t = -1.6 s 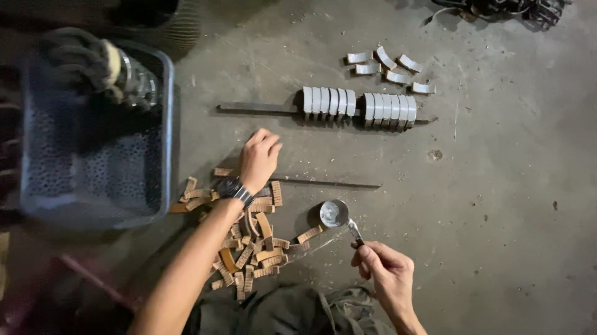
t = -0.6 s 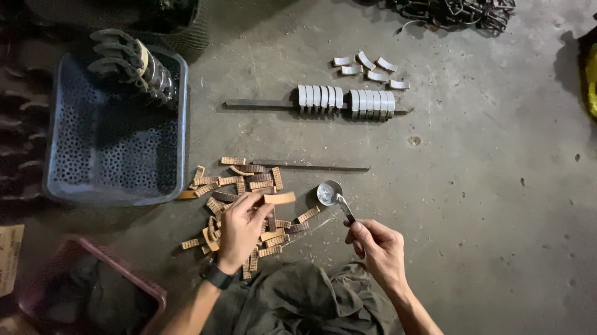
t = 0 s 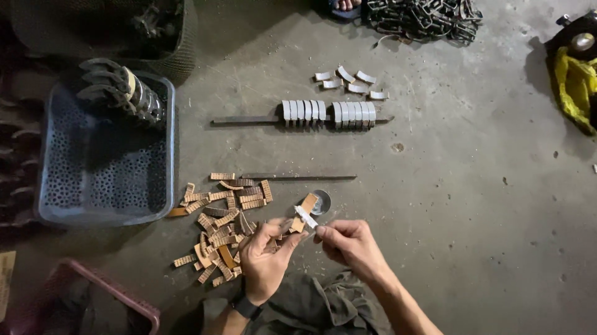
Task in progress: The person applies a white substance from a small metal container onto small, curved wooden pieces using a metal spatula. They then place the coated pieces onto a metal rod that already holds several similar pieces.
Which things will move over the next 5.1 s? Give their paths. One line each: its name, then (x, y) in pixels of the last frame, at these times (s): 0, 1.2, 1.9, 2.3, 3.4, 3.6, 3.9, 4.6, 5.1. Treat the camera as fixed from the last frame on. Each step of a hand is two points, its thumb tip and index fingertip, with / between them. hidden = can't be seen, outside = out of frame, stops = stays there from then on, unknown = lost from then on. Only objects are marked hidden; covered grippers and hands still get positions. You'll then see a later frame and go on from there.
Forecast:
metal spatula: (313, 224) (315, 216) (320, 230) (317, 234) (339, 210) (343, 209) (331, 210) (323, 228) (325, 216)
curved wooden piece: (303, 213) (310, 246) (306, 214) (303, 216) (303, 74) (301, 73) stops
curved wooden piece: (177, 212) (177, 212) (177, 212) (177, 212) (177, 212) (177, 212) (193, 211) (238, 207) (278, 203)
left hand: (299, 234)/(288, 231) (302, 229)/(312, 214) (302, 238)/(293, 231) (299, 238)/(286, 237) (292, 74)/(287, 77) (279, 76)/(272, 83) (237, 160)/(235, 156) (190, 228)/(185, 213) (269, 222)/(261, 217)
right hand: (323, 227)/(319, 242) (326, 230)/(322, 215) (331, 230)/(328, 240) (332, 239)/(331, 238) (345, 216)/(343, 221) (348, 215)/(345, 217) (341, 217)/(337, 220) (334, 236)/(332, 232) (333, 224)/(330, 230)

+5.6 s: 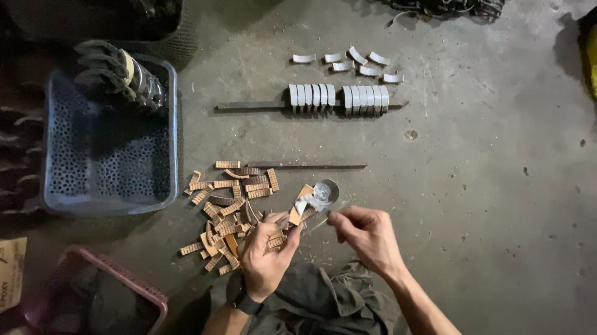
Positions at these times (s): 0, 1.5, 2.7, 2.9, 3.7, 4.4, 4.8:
metal spatula: (326, 213) (335, 188) (348, 194) (359, 193) (344, 208) (336, 228) (328, 233)
curved wooden piece: (301, 205) (321, 221) (309, 205) (280, 153) (302, 49) stops
left hand: (299, 228)/(283, 227) (313, 238)/(305, 222) (302, 227)/(290, 219) (270, 166)/(263, 160) (275, 73)/(270, 72) (224, 242)/(219, 239) (233, 249)/(227, 243)
right hand: (331, 218)/(328, 228) (341, 203)/(338, 197) (355, 206)/(353, 206) (368, 205)/(362, 207) (353, 216)/(349, 221) (342, 236)/(342, 229) (331, 241)/(332, 230)

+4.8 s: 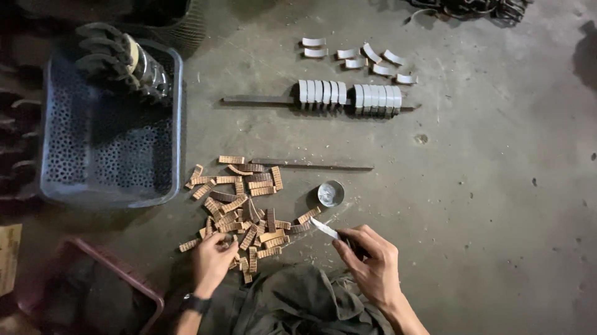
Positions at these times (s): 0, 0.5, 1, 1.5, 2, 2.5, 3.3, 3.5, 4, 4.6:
metal spatula: (335, 234) (339, 223) (338, 221) (340, 217) (339, 216) (351, 227) (356, 199) (337, 233) (341, 234) (371, 194)
curved wooden piece: (227, 241) (287, 207) (312, 217) (316, 225) (319, 247) (313, 217) (331, 224) (324, 218) (320, 217) (296, 179)
left hand: (236, 243)/(230, 238) (279, 226)/(270, 216) (307, 240)/(292, 237) (315, 244)/(299, 240) (310, 234)/(322, 219) (298, 227)/(295, 213) (317, 243)/(310, 230) (314, 240)/(306, 230) (314, 239)/(299, 235) (287, 193)/(279, 184)
right hand: (338, 242)/(339, 232) (349, 236)/(343, 234) (345, 230)/(342, 241) (348, 227)/(348, 228) (352, 227)/(346, 215) (357, 242)/(357, 234) (360, 219)/(354, 214) (349, 235)/(340, 242) (354, 242)/(350, 240) (374, 205)/(366, 212)

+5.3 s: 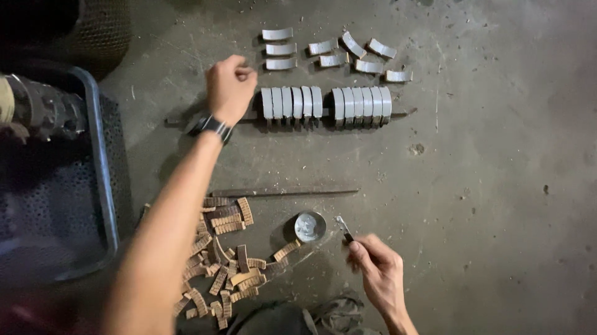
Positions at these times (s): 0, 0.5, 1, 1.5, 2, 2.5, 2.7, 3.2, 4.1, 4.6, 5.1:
metal spatula: (346, 232) (330, 227) (325, 229) (336, 240) (342, 255) (338, 277) (320, 300) (330, 309) (300, 311) (339, 273) (330, 283)
curved wooden piece: (177, 278) (177, 278) (177, 278) (173, 284) (169, 291) (258, 281) (282, 300) (288, 307) outside (305, 299) (288, 304)
left hand: (251, 73)/(248, 65) (316, 243)/(304, 196) (315, 237)/(303, 196) (179, 267)/(170, 259) (163, 282)/(160, 272) (245, 292)/(240, 277) (277, 317)/(261, 309) (287, 325)/outside (297, 311)/(313, 293) (293, 318)/(279, 310) (286, 323)/(264, 328)
right hand: (353, 244)/(346, 245) (348, 237)/(347, 232) (335, 237)/(333, 242) (345, 250)/(350, 244) (346, 262)/(355, 253) (352, 292)/(340, 287) (338, 313)/(326, 316) (347, 324)/(342, 315) (319, 334)/(312, 320) (350, 301)/(340, 293) (343, 308)/(339, 301)

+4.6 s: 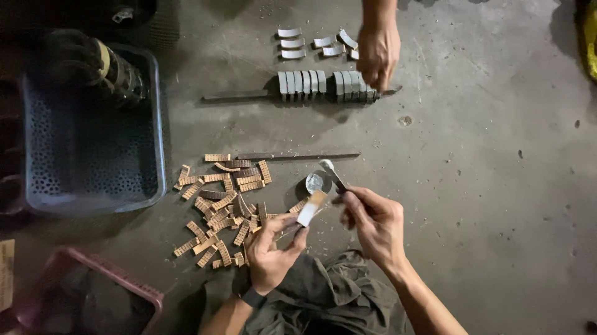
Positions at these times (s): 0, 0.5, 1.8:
metal spatula: (336, 180) (330, 200) (345, 199)
curved wooden piece: (312, 208) (299, 200) (261, 61)
left hand: (302, 230)/(291, 221) (297, 223)/(281, 222) (249, 66)/(246, 58)
right hand: (345, 198)/(337, 197) (340, 215)/(337, 215) (351, 206)/(347, 209)

